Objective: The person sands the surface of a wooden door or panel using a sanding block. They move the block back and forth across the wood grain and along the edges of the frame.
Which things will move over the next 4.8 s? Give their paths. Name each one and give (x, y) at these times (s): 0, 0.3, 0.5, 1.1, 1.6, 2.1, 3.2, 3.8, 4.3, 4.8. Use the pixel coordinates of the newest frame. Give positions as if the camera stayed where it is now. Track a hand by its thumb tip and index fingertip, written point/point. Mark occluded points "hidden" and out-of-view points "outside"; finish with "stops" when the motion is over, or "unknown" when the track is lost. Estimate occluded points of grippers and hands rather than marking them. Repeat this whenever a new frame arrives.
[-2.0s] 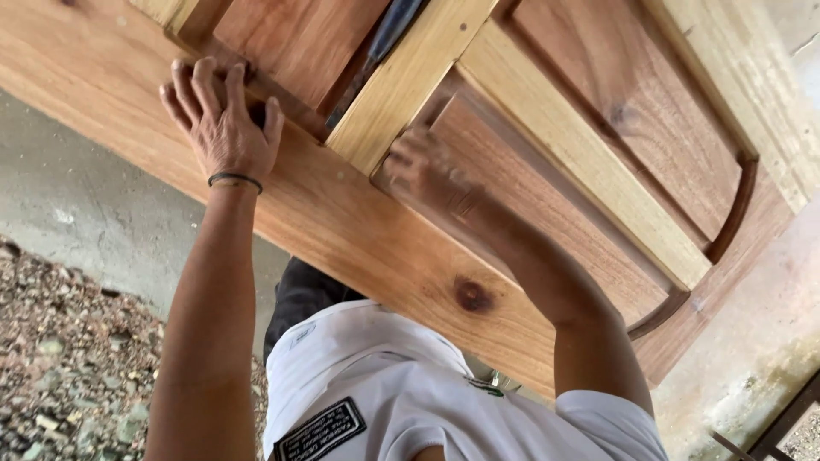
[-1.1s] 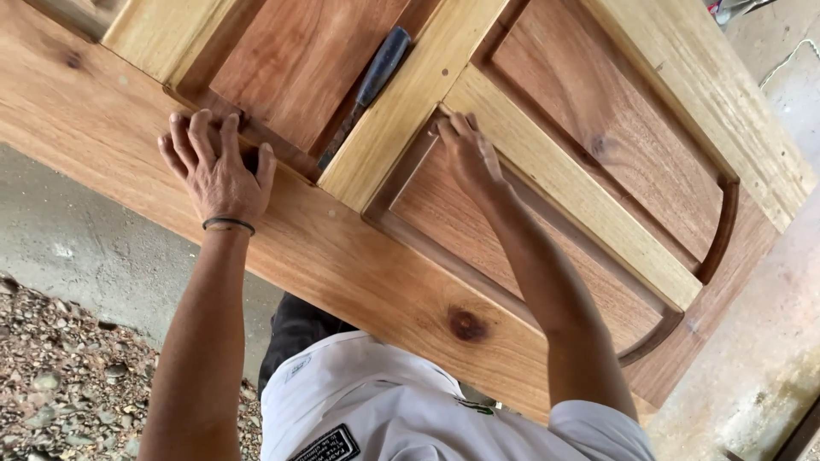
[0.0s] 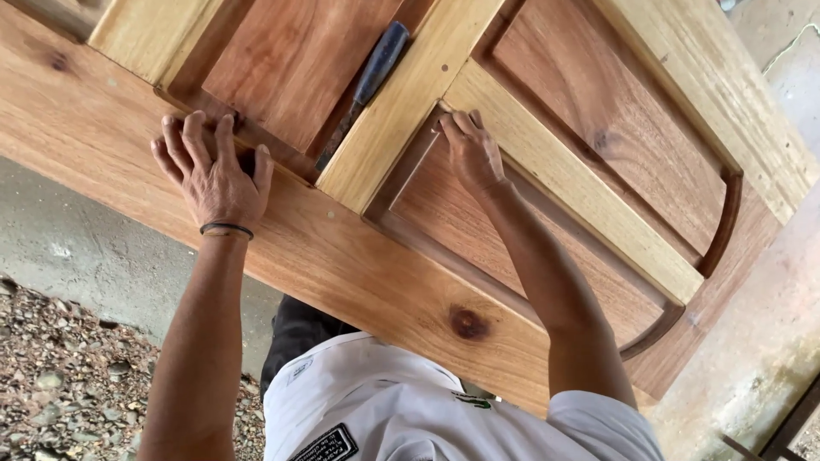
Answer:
folded dark red sandpaper: (439, 124) (440, 129) (432, 126) (432, 124) (433, 126) (433, 125) (448, 139) (463, 150) (455, 129) (464, 147)
right hand: (450, 132)/(440, 123) (452, 136)/(444, 125) (439, 132)/(432, 129) (433, 145)/(428, 146) (443, 135)/(439, 145) (441, 132)/(437, 124) (459, 148)/(453, 149) (471, 157)/(462, 148) (463, 136)/(455, 130) (479, 150)/(464, 154)

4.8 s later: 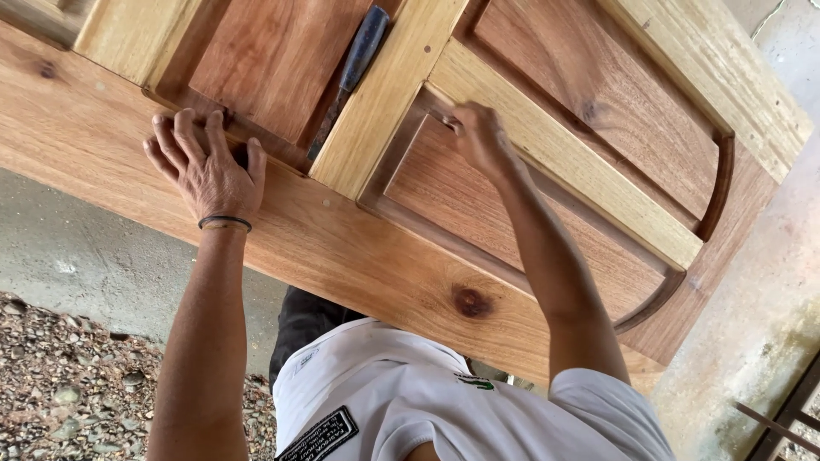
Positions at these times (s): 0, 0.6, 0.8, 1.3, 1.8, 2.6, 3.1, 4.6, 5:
folded dark red sandpaper: (451, 122) (441, 115) (425, 103) (430, 117) (433, 145) (487, 171) (512, 189) hidden hidden
left hand: (251, 142)/(217, 114) (252, 142)/(215, 115) (254, 144)/(218, 116) (253, 142)/(221, 116) (261, 143)/(227, 117) (272, 142)/(242, 118) (476, 188)/(474, 151) (547, 228)/(539, 186) (450, 183)/(422, 140)
right hand: (467, 124)/(452, 129) (440, 117)/(439, 126) (427, 113)/(422, 109) (436, 118)/(431, 119) (453, 154)/(443, 131) (489, 188)/(494, 164) (516, 209)/(524, 183) (615, 273)/(627, 255) (571, 242)/(580, 219)

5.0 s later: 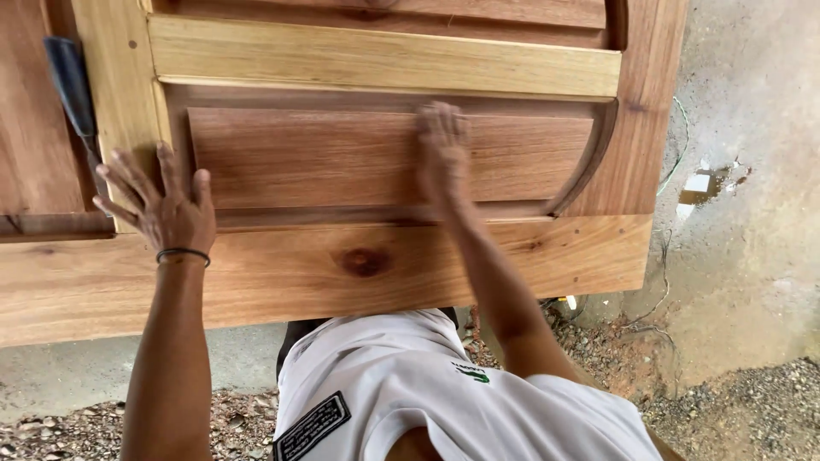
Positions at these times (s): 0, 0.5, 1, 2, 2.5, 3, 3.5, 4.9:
folded dark red sandpaper: hidden (451, 134) (264, 148) (222, 175) (200, 188) (220, 209) (241, 230) (301, 211)
left hand: (204, 168)/(158, 140) (159, 185)/(123, 153) (153, 187)/(121, 155) (145, 191)/(117, 161) (131, 199)/(111, 169) (155, 189)/(108, 169) stops
right hand: (435, 141)/(425, 112) (449, 147)/(449, 127) (296, 155)/(257, 133) (226, 170)/(175, 153) (235, 186)/(198, 169) (265, 198)/(225, 190) (262, 225)/(231, 220) (314, 212)/(281, 201)

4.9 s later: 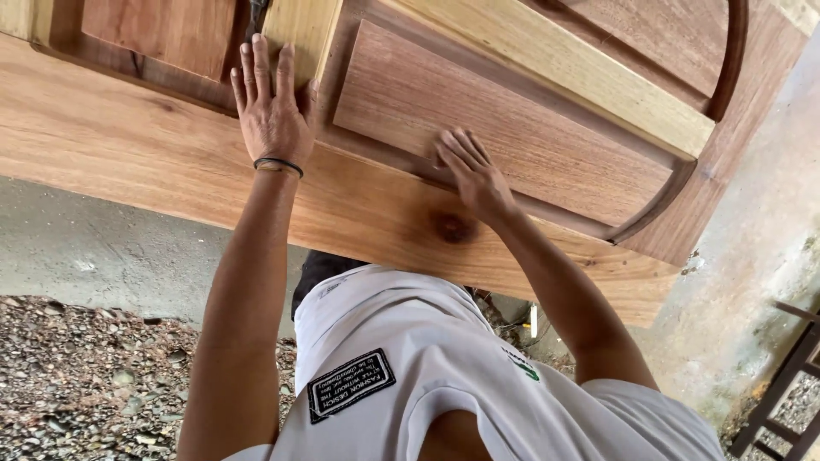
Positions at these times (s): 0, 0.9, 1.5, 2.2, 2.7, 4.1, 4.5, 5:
folded dark red sandpaper: (441, 156) (373, 114) (402, 118) (526, 141) (440, 99) (331, 126) (322, 122) (318, 103)
left hand: (312, 78)/(288, 43) (305, 76)/(292, 45) (298, 75)/(288, 45) (311, 74)/(298, 43) (330, 88)/(291, 41) (275, 104)/(261, 78) (274, 103)/(260, 78) (273, 105)/(257, 73)
right hand: (449, 162)/(430, 140) (402, 123)/(373, 99) (422, 121)/(396, 99) (521, 152)/(523, 128) (448, 113)/(431, 86) (352, 126)/(330, 112) (345, 124)/(321, 110) (329, 104)/(315, 83)

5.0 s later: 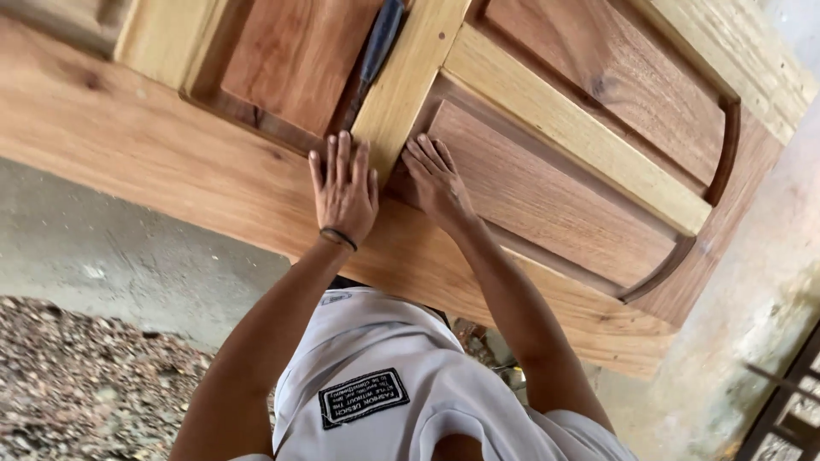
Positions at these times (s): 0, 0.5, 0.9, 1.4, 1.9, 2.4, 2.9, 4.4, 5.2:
folded dark red sandpaper: (405, 166) (500, 231) (427, 178) (423, 114) (427, 116) (430, 97) (439, 68) (397, 168) (398, 164)
left hand: (373, 166)/(364, 141) (438, 194)/(431, 152) (398, 172)/(409, 165) (335, 150)/(349, 132) (343, 145)/(352, 128) (354, 41)/(344, 13) (360, 36)/(347, 6) stops
right hand: (413, 168)/(406, 151) (513, 233)/(510, 229) (428, 170)/(433, 179) (418, 123)/(423, 123) (426, 118)/(425, 125) (424, 100)/(428, 93) (434, 77)/(433, 71) (392, 158)/(394, 172) (391, 161)/(391, 171)

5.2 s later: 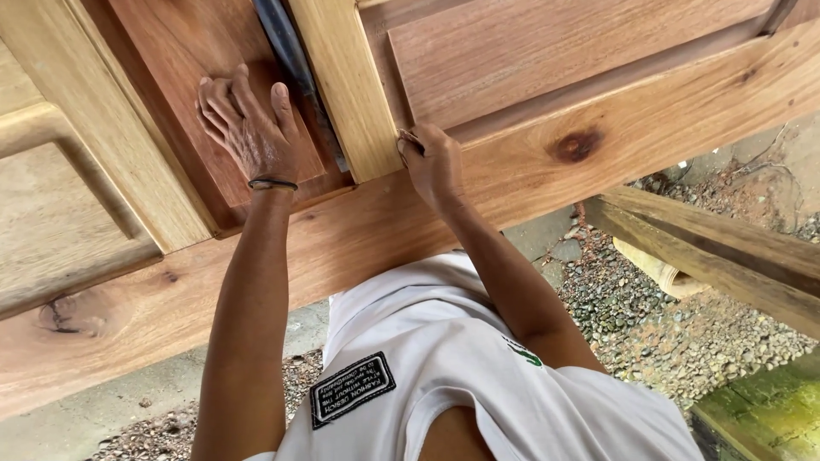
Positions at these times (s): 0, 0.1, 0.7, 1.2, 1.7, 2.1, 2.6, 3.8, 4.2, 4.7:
folded dark red sandpaper: (410, 142) (411, 153) (396, 94) (406, 101) (416, 109) (442, 145) (421, 134) (411, 137) (409, 160) (423, 175)
left hand: (276, 85)/(245, 69) (275, 85)/(243, 68) (275, 86)/(242, 68) (277, 88)/(246, 70) (278, 91)/(248, 72) (341, 154)/(340, 141) (364, 186)/(360, 171) (371, 189)/(362, 181) (377, 178)/(376, 165) (405, 165)/(401, 164)
right hand: (402, 144)/(409, 155) (404, 148)/(415, 162) (382, 82)/(386, 90) (402, 115)/(404, 133) (410, 106)/(406, 106) (435, 154)/(438, 150) (411, 146)/(423, 145) (406, 152)/(422, 156) (387, 161)/(397, 158) (406, 176)/(405, 172)

